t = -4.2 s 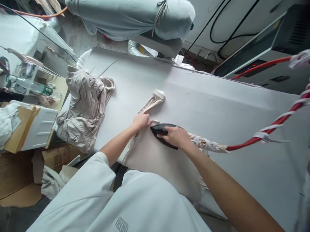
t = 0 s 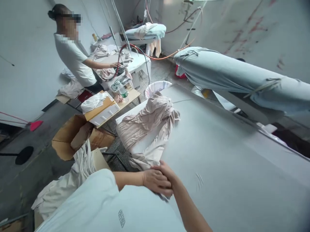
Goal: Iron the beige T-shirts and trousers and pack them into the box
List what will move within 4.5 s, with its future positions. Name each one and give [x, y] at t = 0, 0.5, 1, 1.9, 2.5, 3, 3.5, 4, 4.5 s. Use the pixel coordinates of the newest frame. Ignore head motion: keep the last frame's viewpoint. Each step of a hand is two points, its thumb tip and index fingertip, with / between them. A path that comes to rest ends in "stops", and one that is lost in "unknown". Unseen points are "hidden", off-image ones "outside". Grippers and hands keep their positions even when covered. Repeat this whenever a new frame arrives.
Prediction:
beige T-shirt: [155, 145] outside [178, 178] outside outside outside outside outside [183, 188]
left hand: [165, 188]/[172, 194] [163, 203]/[172, 200] [140, 165]/[133, 169] outside outside outside outside outside [127, 151]/[128, 150]

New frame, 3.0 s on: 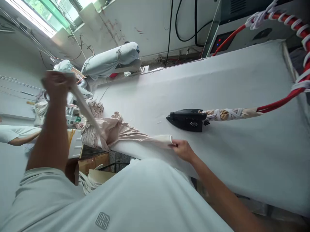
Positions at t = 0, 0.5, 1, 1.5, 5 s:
beige T-shirt: [119, 132] [129, 137] [100, 134] [110, 132] hidden
left hand: [73, 74]/[63, 76] [147, 109]/[146, 108] [118, 123]/[121, 116] [88, 147]/[89, 146] unknown
right hand: [168, 147]/[168, 146] [157, 159]/[161, 162] [112, 89]/[125, 84] [149, 123]/[156, 124] unknown

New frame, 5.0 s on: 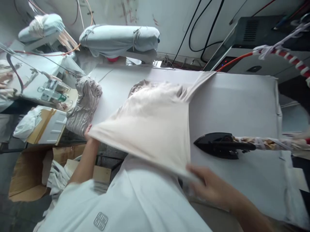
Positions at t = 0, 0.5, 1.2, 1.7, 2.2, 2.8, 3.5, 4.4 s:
black steam iron: [218, 145] [218, 145] [218, 145] [218, 145] [190, 112] [119, 126] [131, 99] [178, 127]
beige T-shirt: hidden outside [160, 86] [160, 112] [156, 108] [160, 110] [163, 111] [163, 111]

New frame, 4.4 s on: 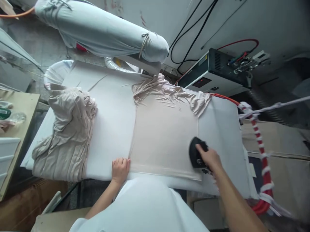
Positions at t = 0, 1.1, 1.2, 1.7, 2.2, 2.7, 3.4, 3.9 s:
black steam iron: [199, 153] [228, 148] [228, 148] [228, 148] [228, 148] [228, 148] [228, 148] [192, 155]
beige T-shirt: [166, 132] [170, 137] [171, 143] [168, 176] [183, 170] [182, 168] [185, 168] [177, 171]
left hand: [129, 161]/[127, 166] [129, 164]/[128, 151] [127, 182]/[129, 168] [154, 200]/[160, 190] [178, 146]/[171, 150] [187, 144]/[185, 140] [188, 140]/[180, 138] [176, 133]/[174, 132]
right hand: [198, 145]/[199, 152] [197, 168]/[195, 159] [199, 180]/[196, 170] [177, 202]/[172, 186] [216, 162]/[209, 159] [199, 152]/[197, 153] [208, 143]/[207, 137] [186, 150]/[187, 147]

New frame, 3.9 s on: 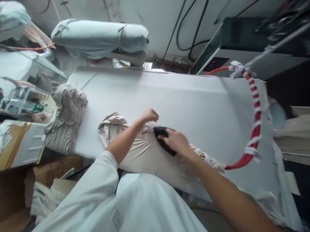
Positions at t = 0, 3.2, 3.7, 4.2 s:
beige T-shirt: [148, 155] hidden outside outside

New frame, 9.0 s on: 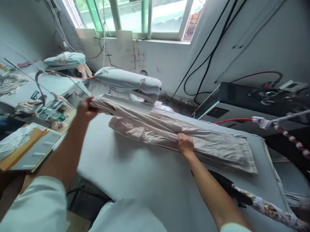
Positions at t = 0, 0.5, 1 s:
beige trousers: [140, 119] [119, 155] [111, 165]
right hand: [179, 141]/[180, 137] [189, 199]/[186, 184] [181, 205]/[182, 209]

